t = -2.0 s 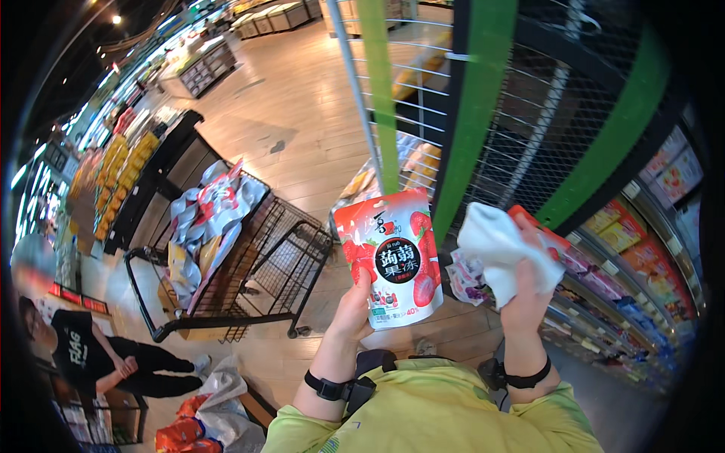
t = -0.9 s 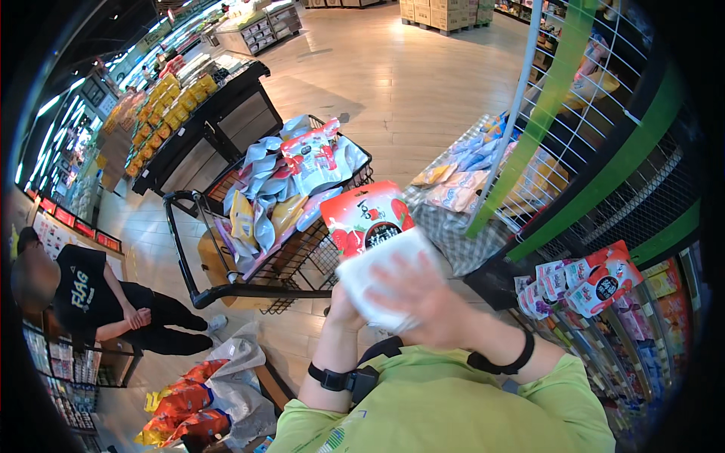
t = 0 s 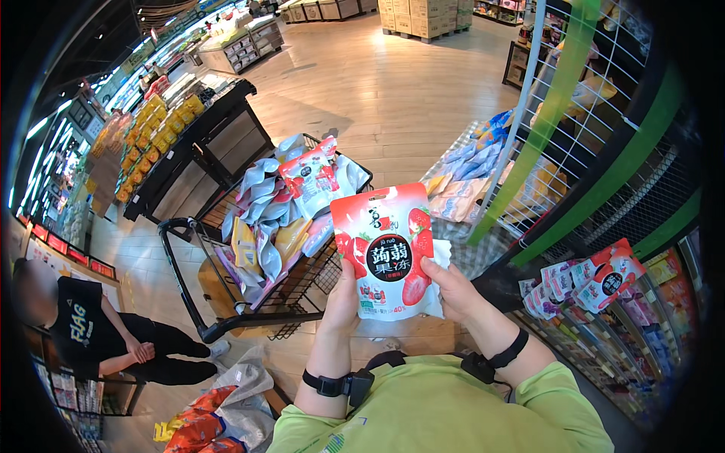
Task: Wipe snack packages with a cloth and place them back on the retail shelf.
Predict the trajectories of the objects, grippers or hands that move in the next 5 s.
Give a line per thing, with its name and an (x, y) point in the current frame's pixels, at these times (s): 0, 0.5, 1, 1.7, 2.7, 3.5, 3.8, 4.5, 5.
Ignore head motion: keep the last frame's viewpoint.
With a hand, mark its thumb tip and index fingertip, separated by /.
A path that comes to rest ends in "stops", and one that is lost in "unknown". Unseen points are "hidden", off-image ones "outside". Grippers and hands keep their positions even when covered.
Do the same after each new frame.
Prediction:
red and white strawberry jelly pouch: (386, 254) (369, 234) (373, 258) (352, 245) (347, 237) (350, 248) (345, 253) (334, 268) (336, 276)
white cloth: (436, 277) (377, 280) (424, 195) (412, 256) (361, 268) (412, 277) (411, 271) (402, 275) (384, 246)
left hand: (343, 258)/(368, 247) (331, 267)/(374, 241) (310, 267)/(369, 242) (305, 267)/(337, 242) (314, 261)/(346, 245) (308, 258)/(324, 236) (315, 260)/(309, 236) (289, 249)/(292, 225) (298, 260)/(303, 236)
right hand: (425, 258)/(406, 256) (379, 321)/(360, 288) (417, 228)/(412, 188) (409, 249)/(400, 231) (372, 312)/(338, 277) (400, 258)/(384, 254) (397, 256)/(384, 255) (387, 267)/(377, 266) (363, 246)/(357, 236)

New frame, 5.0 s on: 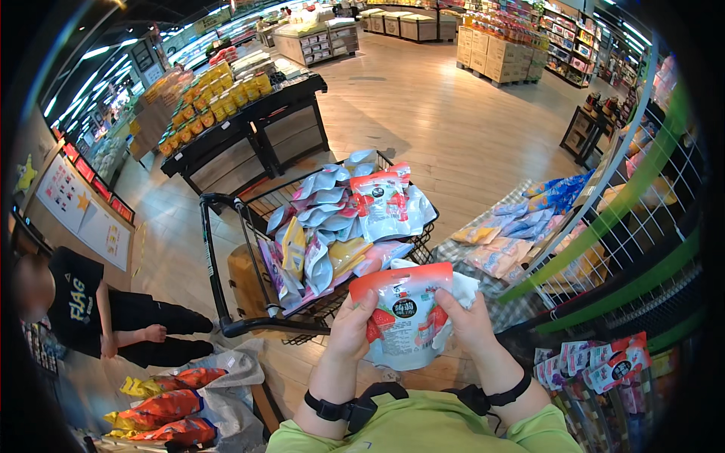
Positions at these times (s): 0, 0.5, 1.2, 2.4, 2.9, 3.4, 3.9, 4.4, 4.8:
red and white strawberry jelly pouch: (403, 316) (411, 307) (421, 309) (381, 364) outside outside outside hidden hidden
white cloth: (459, 299) (465, 292) (447, 281) (431, 337) outside outside hidden hidden hidden
left hand: (372, 291)/(376, 265) (394, 328)/(401, 300) (397, 309)/(417, 302) (398, 391)/(370, 373) outside outside unknown
right hand: (440, 294)/(433, 282) (453, 277)/(446, 267) (446, 318)/(437, 284) (421, 349)/(407, 337) outside outside unknown

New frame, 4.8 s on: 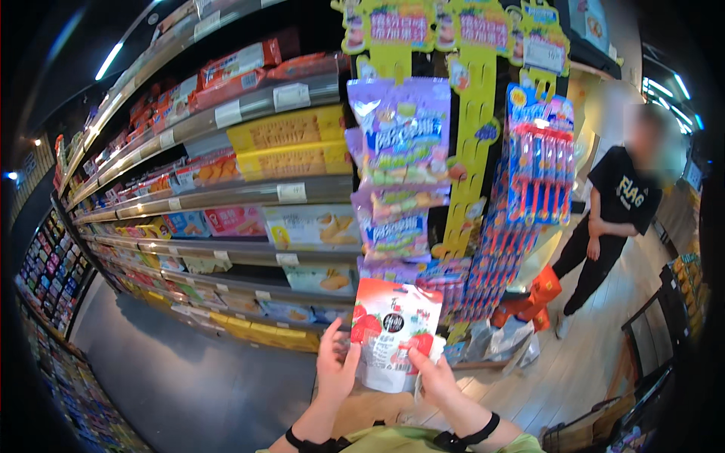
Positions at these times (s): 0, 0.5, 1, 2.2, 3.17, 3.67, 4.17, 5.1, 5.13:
red and white strawberry jelly pouch: (393, 335) (393, 334) (391, 343) (382, 359) outside hidden hidden hidden hidden
white cloth: (432, 357) (413, 326) (416, 323) (397, 384) outside hidden hidden hidden hidden
left hand: (359, 346)/(350, 326) (390, 382)/(383, 338) (394, 377)/(397, 347) (363, 404)/(385, 383) outside unknown
right hand: (412, 350)/(405, 341) (401, 369)/(390, 338) (420, 361)/(402, 335) (402, 421)/(383, 399) outside unknown

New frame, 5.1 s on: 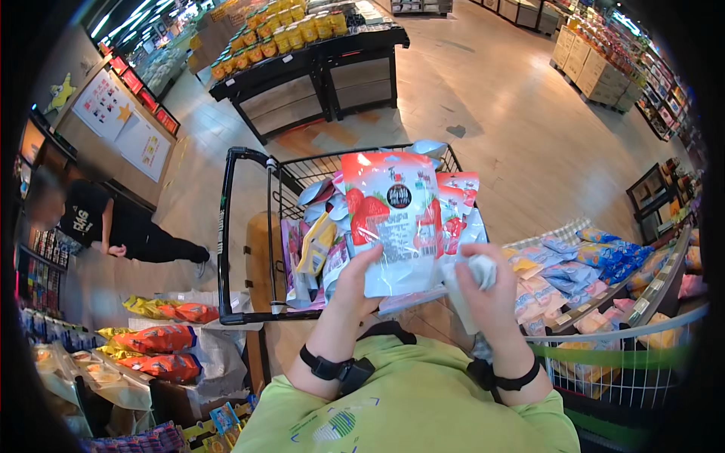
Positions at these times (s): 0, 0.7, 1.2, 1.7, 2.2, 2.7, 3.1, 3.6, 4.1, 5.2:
red and white strawberry jelly pouch: (393, 223) (418, 212) (430, 227) (425, 213) stops
white cloth: (470, 285) (453, 280) (465, 288) (536, 377) outside outside outside outside outside (497, 391)
red and white strawberry jelly pouch: hidden hidden outside outside outside outside outside outside (557, 444) (464, 357)
left hand: (380, 246)/(397, 233) (399, 221)/(405, 218) (407, 257)/(394, 237) (514, 309)/(528, 279) outside/(566, 452) outside outside outside (529, 445)/(545, 431) (425, 350)/(464, 350)
right hand: (445, 282)/(453, 253) (451, 247)/(453, 241) (456, 255)/(468, 257) (551, 354)/(548, 359) outside outside outside outside (580, 452)/(582, 441) (462, 424)/(482, 392)

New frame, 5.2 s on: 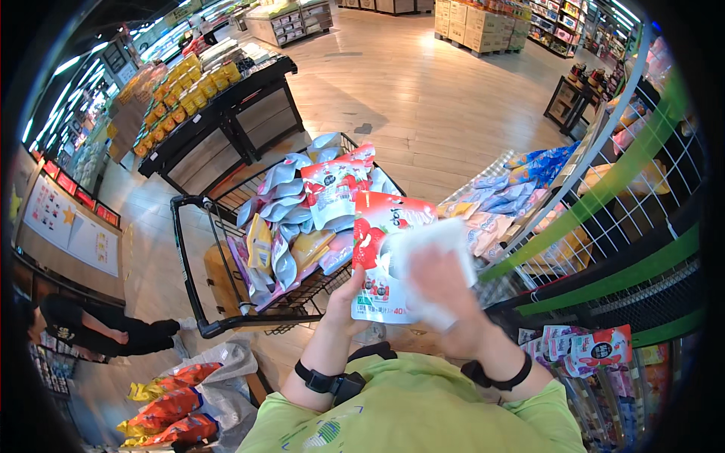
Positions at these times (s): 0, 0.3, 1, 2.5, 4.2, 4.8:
white cloth: (431, 266) (423, 242) (513, 277) (488, 252) (447, 326) (421, 263)
red and white strawberry jelly pouch: (391, 258) (411, 259) (478, 246) (427, 282) (436, 289) (361, 286)
left hand: (357, 267)/(396, 260) (363, 256)/(400, 251) (444, 263)/(431, 227) (356, 310)/(403, 268) (411, 314)/(420, 296) (322, 290)/(337, 270)
right hand: (422, 317)/(413, 270) (414, 295)/(401, 254) (494, 264)/(487, 252) (483, 269)/(476, 241) (458, 355)/(448, 330) (409, 256)/(393, 249)

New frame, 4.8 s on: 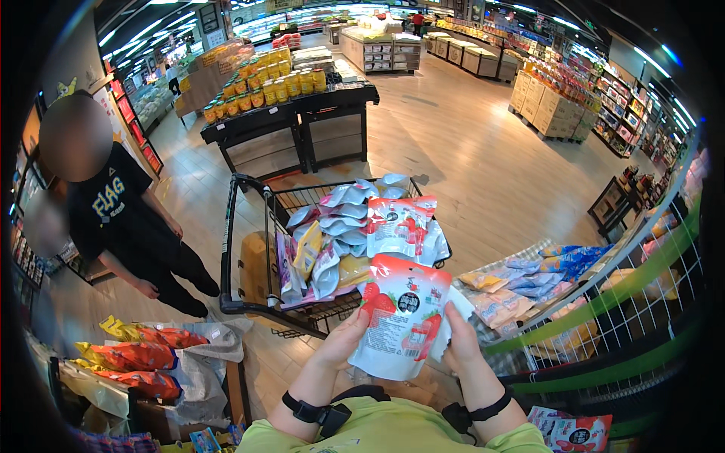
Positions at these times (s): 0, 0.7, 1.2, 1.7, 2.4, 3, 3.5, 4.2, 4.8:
white cloth: (455, 315) (398, 288) (416, 280) (417, 274) (474, 302) (459, 364) (411, 324) (419, 256) (385, 263)
red and white strawberry jelly pouch: (400, 318) (351, 298) (369, 298) (362, 299) (415, 307) (420, 327) (377, 282) (367, 225) (366, 227)
left hand: (364, 310)/(381, 298) (326, 287)/(339, 283) (356, 304)/(362, 296) (351, 304)/(357, 298) (397, 309)/(405, 285) (394, 322)/(403, 309) (359, 294)/(361, 279) (369, 260)/(353, 238) (368, 266)/(357, 238)
right hand: (448, 306)/(435, 296) (385, 283)/(386, 273) (406, 280)/(409, 268) (418, 277)/(421, 270) (455, 324)/(470, 294) (459, 358)/(458, 344) (403, 308)/(401, 297) (413, 246)/(417, 242) (386, 271)/(384, 252)

